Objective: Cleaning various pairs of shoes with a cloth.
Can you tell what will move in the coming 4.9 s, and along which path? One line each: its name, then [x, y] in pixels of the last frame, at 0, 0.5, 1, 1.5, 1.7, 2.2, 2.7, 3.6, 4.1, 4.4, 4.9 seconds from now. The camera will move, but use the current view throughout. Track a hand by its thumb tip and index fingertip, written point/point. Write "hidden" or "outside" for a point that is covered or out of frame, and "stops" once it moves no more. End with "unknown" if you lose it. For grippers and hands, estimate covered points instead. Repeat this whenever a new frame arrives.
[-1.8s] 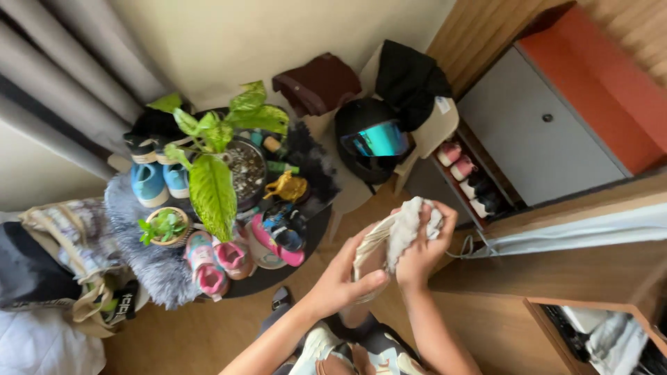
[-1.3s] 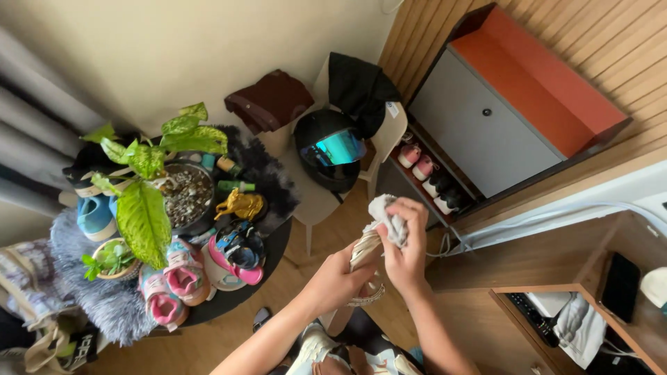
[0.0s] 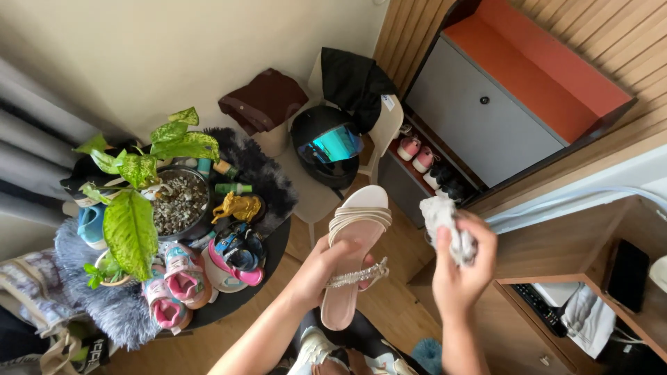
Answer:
light grey cloth: [446, 224] [371, 237] [445, 257] [349, 252] [363, 276] [378, 263] [380, 264] [428, 256] [382, 248] [423, 230] [419, 225]
cream strappy heeled sandal: [352, 255] [358, 247] [339, 225] [334, 206] [314, 217] [312, 215] [327, 219] [346, 232] [360, 242] [362, 239] [372, 243]
left hand: [355, 243]/[370, 240] [326, 224]/[369, 212] [303, 197]/[346, 202] [316, 201]/[347, 197] [290, 193]/[321, 199] [264, 195]/[303, 186] [296, 192]/[338, 200] [342, 200]/[356, 204] [363, 221]/[373, 217] [370, 246]/[365, 221] [378, 257]/[382, 233]
right hand: [432, 232]/[449, 223] [357, 261]/[367, 237] [453, 287]/[469, 278] [342, 273]/[345, 246] [355, 285]/[359, 268] [367, 269]/[370, 253] [366, 275]/[374, 255] [416, 263]/[428, 246] [366, 254]/[371, 244] [411, 232]/[420, 223] [402, 230]/[409, 220]

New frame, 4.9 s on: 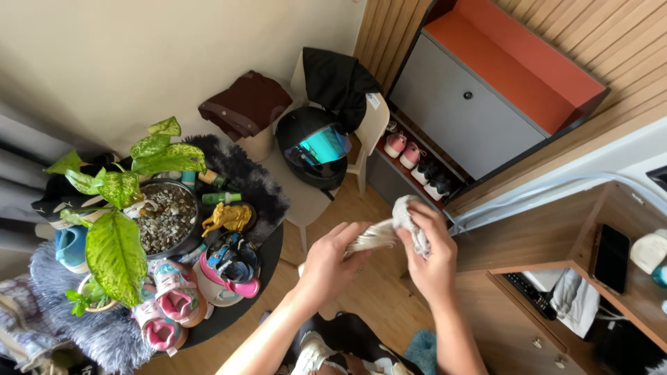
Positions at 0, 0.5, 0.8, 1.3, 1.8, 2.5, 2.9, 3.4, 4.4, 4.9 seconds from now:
light grey cloth: [411, 221] [457, 233] [425, 231] [436, 234] [387, 247] [400, 232] [433, 165] [418, 169] [383, 177] [278, 269]
cream strappy heeled sandal: [365, 242] [388, 244] [376, 240] [370, 230] [375, 241] [402, 184] [422, 146] [400, 128] stops
left hand: [372, 255]/[374, 230] [342, 226]/[354, 225] [355, 230]/[350, 243] [347, 228]/[339, 240] [351, 224]/[355, 241] [374, 194]/[391, 207] [412, 153]/[420, 158] [396, 138]/[391, 141] [380, 174]/[371, 177] [271, 274]/[263, 273]
right hand: [394, 227]/[400, 216] [437, 225]/[455, 219] [415, 229]/[416, 223] [419, 238]/[433, 225] [377, 239]/[377, 232] [379, 230]/[398, 198] [419, 162]/[429, 143] [399, 137]/[401, 129] [404, 151]/[392, 160] [282, 270]/[281, 259]

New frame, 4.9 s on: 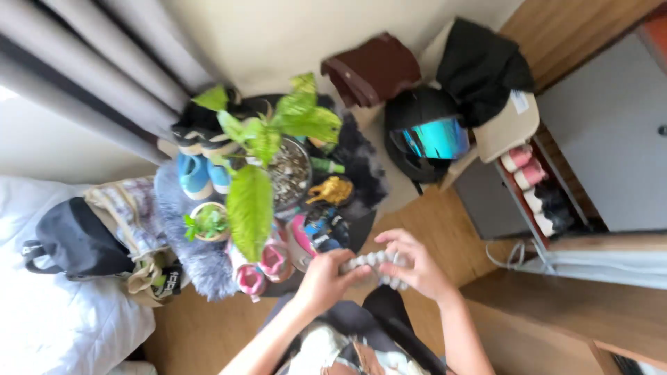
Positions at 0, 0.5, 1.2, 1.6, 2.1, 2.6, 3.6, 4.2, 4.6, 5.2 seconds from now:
light grey cloth: [375, 266] [339, 259] [319, 270] [330, 265] [358, 278] [492, 288] [574, 309] [626, 345] [611, 325] [619, 323]
pink and blue child's sneaker: [275, 256] [275, 256] [262, 243] [253, 256] [320, 315] outside outside [642, 365] [569, 336] [606, 354]
left hand: [369, 269]/[357, 264] [307, 263]/[299, 257] [300, 265]/[278, 254] [274, 271]/[265, 269] [312, 287]/[316, 305] [459, 328]/[449, 352] [587, 362]/[546, 374] [564, 331]/[548, 307] [514, 271]/[505, 269] [518, 278]/[507, 279]
right hand: [380, 269]/[380, 256] [347, 248]/[363, 241] [325, 264]/[332, 254] [337, 259]/[346, 244] [345, 299]/[349, 273] [490, 298]/[485, 276] [573, 316]/[579, 290] [607, 333]/[614, 318] [567, 334]/[595, 328] [579, 329]/[598, 330]

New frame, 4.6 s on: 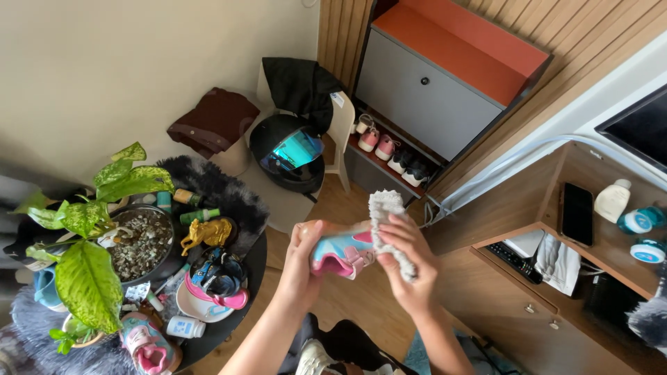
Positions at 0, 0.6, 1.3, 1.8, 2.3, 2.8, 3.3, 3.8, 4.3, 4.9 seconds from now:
light grey cloth: [389, 227] [398, 223] [391, 228] [380, 270] [338, 282] [348, 254] [358, 244] [347, 297] [352, 266] [365, 259]
pink and blue child's sneaker: [346, 251] [345, 250] [344, 253] [333, 235] [328, 245] [330, 288] [334, 282] [305, 233] [318, 234] [329, 224]
left hand: [317, 225]/[322, 226] [302, 228]/[306, 233] [306, 227]/[314, 235] [289, 232]/[293, 192] [290, 236]/[335, 197] [303, 240]/[343, 203] [299, 237]/[350, 199] [254, 204]/[289, 174] [285, 201]/[279, 184] [281, 211]/[327, 194]
right hand: [371, 250]/[378, 235] [382, 242]/[385, 236] [376, 254]/[380, 246] [383, 262]/[386, 249] [333, 302]/[327, 284] [339, 280]/[337, 264] [353, 254]/[359, 226] [348, 300]/[347, 283] [342, 286]/[350, 255] [347, 272]/[361, 251]

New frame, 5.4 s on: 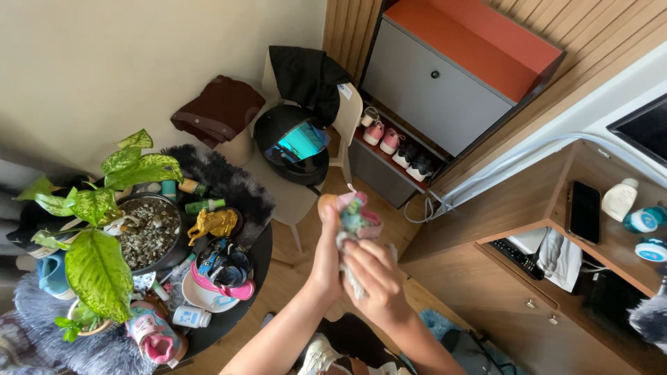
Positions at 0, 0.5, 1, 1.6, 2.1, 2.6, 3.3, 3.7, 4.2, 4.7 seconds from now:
light grey cloth: [356, 269] [376, 263] [380, 234] [335, 260] [380, 202] [405, 165] [400, 185] [395, 180] [392, 175] [291, 206]
pink and blue child's sneaker: [352, 221] [342, 222] [356, 235] [318, 209] [380, 156] [406, 133] [396, 152] [394, 154] [398, 137] [398, 137]
left hand: [321, 205]/[360, 203] [321, 212]/[335, 210] [371, 250]/[353, 220] [338, 229]/[302, 200] [379, 176]/[372, 167] [408, 145]/[399, 133] [401, 159]/[394, 155] [397, 166]/[381, 158] [380, 152]/[377, 154] [289, 194]/[282, 195]
right hand: [343, 261]/[343, 252] [360, 273]/[368, 253] [364, 237]/[372, 215] [324, 256]/[353, 204] [373, 192]/[395, 164] [396, 152]/[409, 144] [393, 168]/[400, 159] [394, 165]/[402, 157] [395, 157]/[394, 157] [300, 229]/[297, 201]

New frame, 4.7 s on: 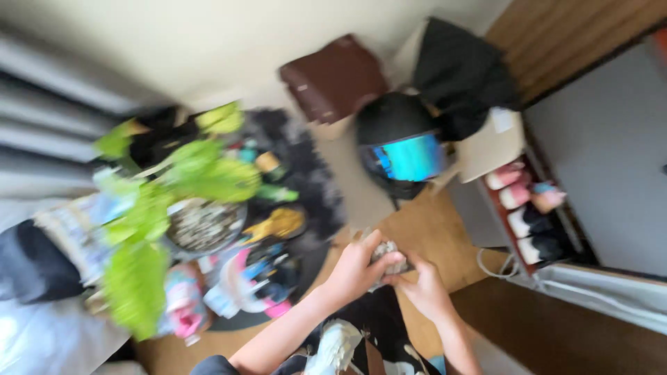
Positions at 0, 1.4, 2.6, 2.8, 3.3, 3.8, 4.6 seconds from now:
light grey cloth: [388, 257] [197, 335] outside outside outside outside outside
pink and blue child's sneaker: [183, 302] [169, 338] outside outside outside [374, 311] outside
left hand: [397, 256]/[387, 248] [156, 363]/[167, 358] outside outside [359, 358]/outside [359, 311]/[368, 275] outside/[443, 354]
right hand: [384, 282]/[394, 244] [204, 366]/[204, 349] [412, 371]/[409, 341] outside/[415, 362] outside outside outside

